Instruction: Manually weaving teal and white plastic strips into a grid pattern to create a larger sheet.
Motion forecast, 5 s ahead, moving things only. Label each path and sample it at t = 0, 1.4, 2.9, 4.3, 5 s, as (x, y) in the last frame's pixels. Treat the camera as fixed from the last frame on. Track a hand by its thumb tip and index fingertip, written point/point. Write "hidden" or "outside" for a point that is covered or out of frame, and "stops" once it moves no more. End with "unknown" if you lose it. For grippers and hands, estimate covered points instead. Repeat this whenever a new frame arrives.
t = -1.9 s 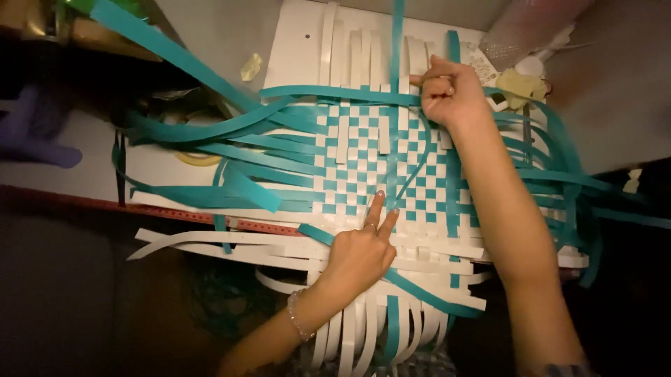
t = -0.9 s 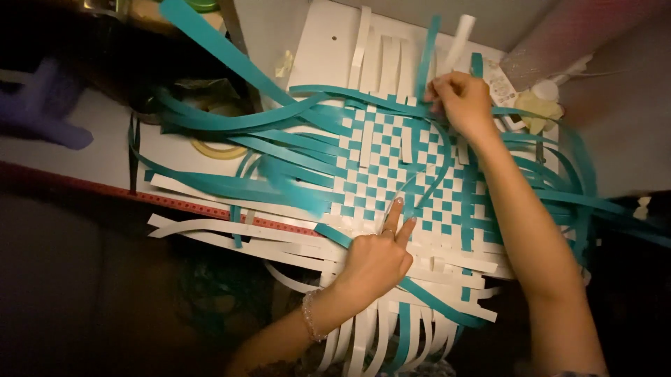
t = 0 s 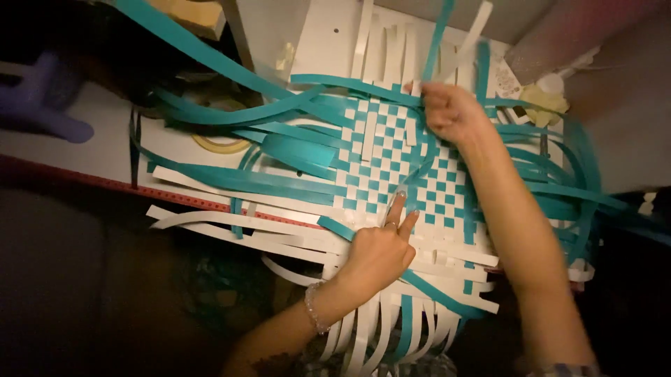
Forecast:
white plastic strip: (369, 136) (369, 136) (404, 40) (376, 33) (376, 33)
white plastic strip: hidden hidden hidden (456, 105) (486, 61)
right hand: (423, 82)/(409, 89) (382, 84)/(387, 96) (438, 21)/(454, 38) (462, 94)/(468, 100) (501, 64)/(489, 75)

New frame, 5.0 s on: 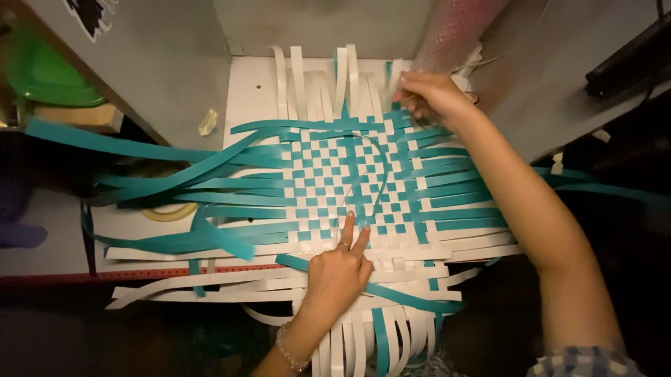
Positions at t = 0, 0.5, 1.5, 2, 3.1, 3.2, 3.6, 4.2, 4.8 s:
long teal plastic strip: (386, 293) (386, 293) (506, 282) (470, 148) (443, 131) (438, 126) (432, 128) (433, 116) (494, 155)
white plastic strip: (398, 79) (383, 77) (383, 77) (383, 77) (383, 77) (383, 77) (383, 77) (371, 68) (369, 69)
left hand: (364, 257)/(367, 228) (384, 256)/(382, 227) (422, 314)/(413, 264) (489, 136)/(474, 155) (390, 117)/(406, 102) (389, 117)/(405, 101) (392, 117)/(406, 100) (397, 117)/(403, 92) (390, 116)/(392, 86)
right hand: (400, 81)/(394, 92) (417, 320)/(391, 266) (579, 329)/(569, 306) (490, 162)/(483, 150) (409, 86)/(407, 91) (409, 83)/(407, 88) (408, 88)/(406, 90) (420, 82)/(418, 77) (415, 89)/(408, 83)

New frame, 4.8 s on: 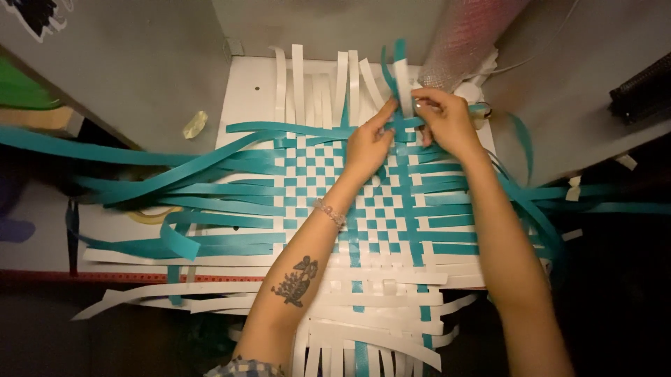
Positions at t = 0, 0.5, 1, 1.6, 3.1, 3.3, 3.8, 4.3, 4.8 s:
long teal plastic strip: (503, 180) (505, 172) (503, 169) (497, 167) (492, 163) (489, 161) (482, 159) (482, 154) (480, 151)
white plastic strip: (370, 82) (376, 79) (376, 79) (376, 79) (400, 91) (406, 91) (407, 88) (395, 89) (396, 96)
left hand: (390, 133)/(394, 101) (388, 119)/(385, 111) (391, 117)/(389, 123) (381, 112)/(383, 107) (362, 98)/(370, 97) (361, 106)/(370, 107) (353, 111)/(363, 100) (369, 118)/(365, 101) (362, 106)/(366, 100)
right hand: (419, 106)/(411, 99) (424, 115)/(408, 108) (403, 116)/(412, 93) (411, 105)/(409, 111) (392, 117)/(395, 111) (395, 114)/(397, 114) (396, 109)/(396, 109) (399, 114)/(397, 103) (420, 105)/(417, 94)

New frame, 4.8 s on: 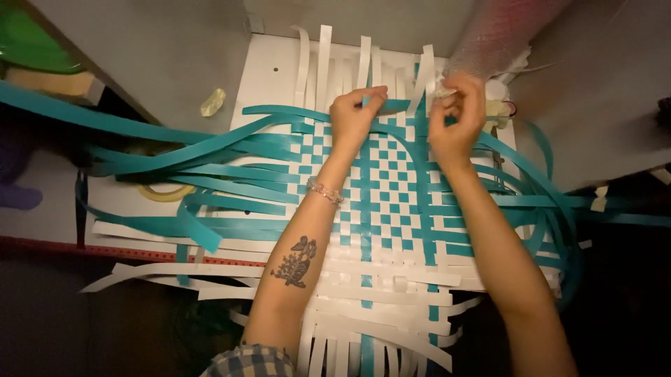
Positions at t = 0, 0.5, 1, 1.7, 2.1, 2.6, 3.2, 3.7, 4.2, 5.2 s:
long teal plastic strip: (501, 150) (504, 153) (503, 156) (506, 154) (503, 153) (503, 153) (502, 152) (501, 149) (499, 144) (485, 139)
left hand: (382, 94)/(386, 89) (388, 69)/(394, 88) (364, 60)/(386, 84) (368, 102)/(381, 96) (370, 106)/(374, 89) (389, 115)/(380, 88) (383, 96)/(374, 86) (376, 92)/(363, 82) (385, 98)/(385, 106) (369, 83)/(364, 98)
right hand: (444, 98)/(442, 86) (416, 107)/(414, 101) (418, 106)/(409, 100) (428, 97)/(426, 96) (418, 107)/(413, 104) (421, 102)/(422, 100) (426, 97)/(426, 96) (414, 102)/(413, 99) (409, 99)/(406, 97) (393, 101)/(383, 94)

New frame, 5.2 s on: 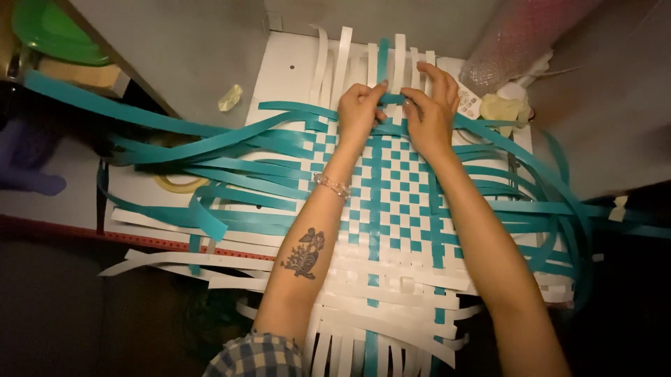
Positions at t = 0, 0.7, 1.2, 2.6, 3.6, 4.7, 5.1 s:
long teal plastic strip: (503, 143) (506, 141) (510, 143) (502, 142) (491, 133) (485, 127) (485, 127)
left hand: (385, 83)/(380, 98) (382, 85)/(367, 72) (369, 74)/(363, 94) (357, 79)/(354, 79) (356, 62)/(354, 75) (346, 94)/(350, 76) (351, 96)/(345, 86)
right hand: (409, 102)/(399, 95) (396, 106)/(402, 108) (402, 103)/(405, 104) (395, 103)/(400, 88) (380, 87)/(378, 84) (370, 100)/(370, 84) (366, 98)/(368, 90)

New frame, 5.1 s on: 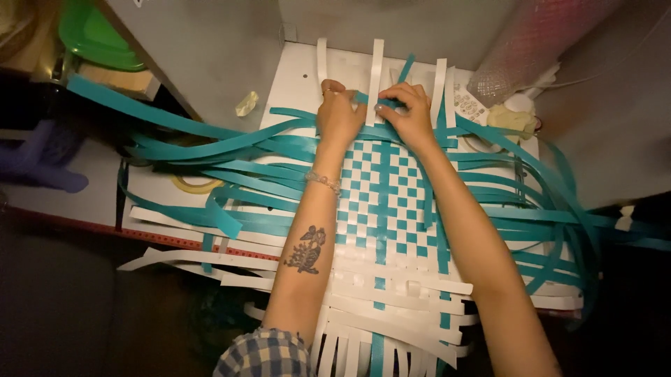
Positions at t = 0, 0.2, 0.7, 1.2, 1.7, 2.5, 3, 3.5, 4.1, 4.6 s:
long teal plastic strip: (493, 136) (492, 136) (488, 133) (483, 130) (483, 124) (493, 122) (496, 126) (485, 123) (485, 128) (491, 133)
white plastic strip: hidden hidden hidden (354, 70) (348, 70) (353, 69) (350, 69) (354, 72) (350, 81) (338, 66)
left hand: (361, 104)/(356, 94) (359, 109)/(354, 91) (357, 110)/(363, 97) (348, 100)/(346, 78) (349, 93)/(347, 98) (352, 92)/(349, 94) (362, 98)/(347, 89) (356, 99)/(353, 104) (340, 83)/(334, 95) (346, 94)/(333, 85)
right hand: (376, 106)/(378, 98) (374, 107)/(378, 101) (374, 105)/(379, 104) (370, 109)/(374, 105) (369, 111)/(377, 109) (371, 109)/(373, 100) (373, 111)/(374, 87) (375, 106)/(378, 86) (370, 106)/(363, 88) (362, 124)/(351, 102)

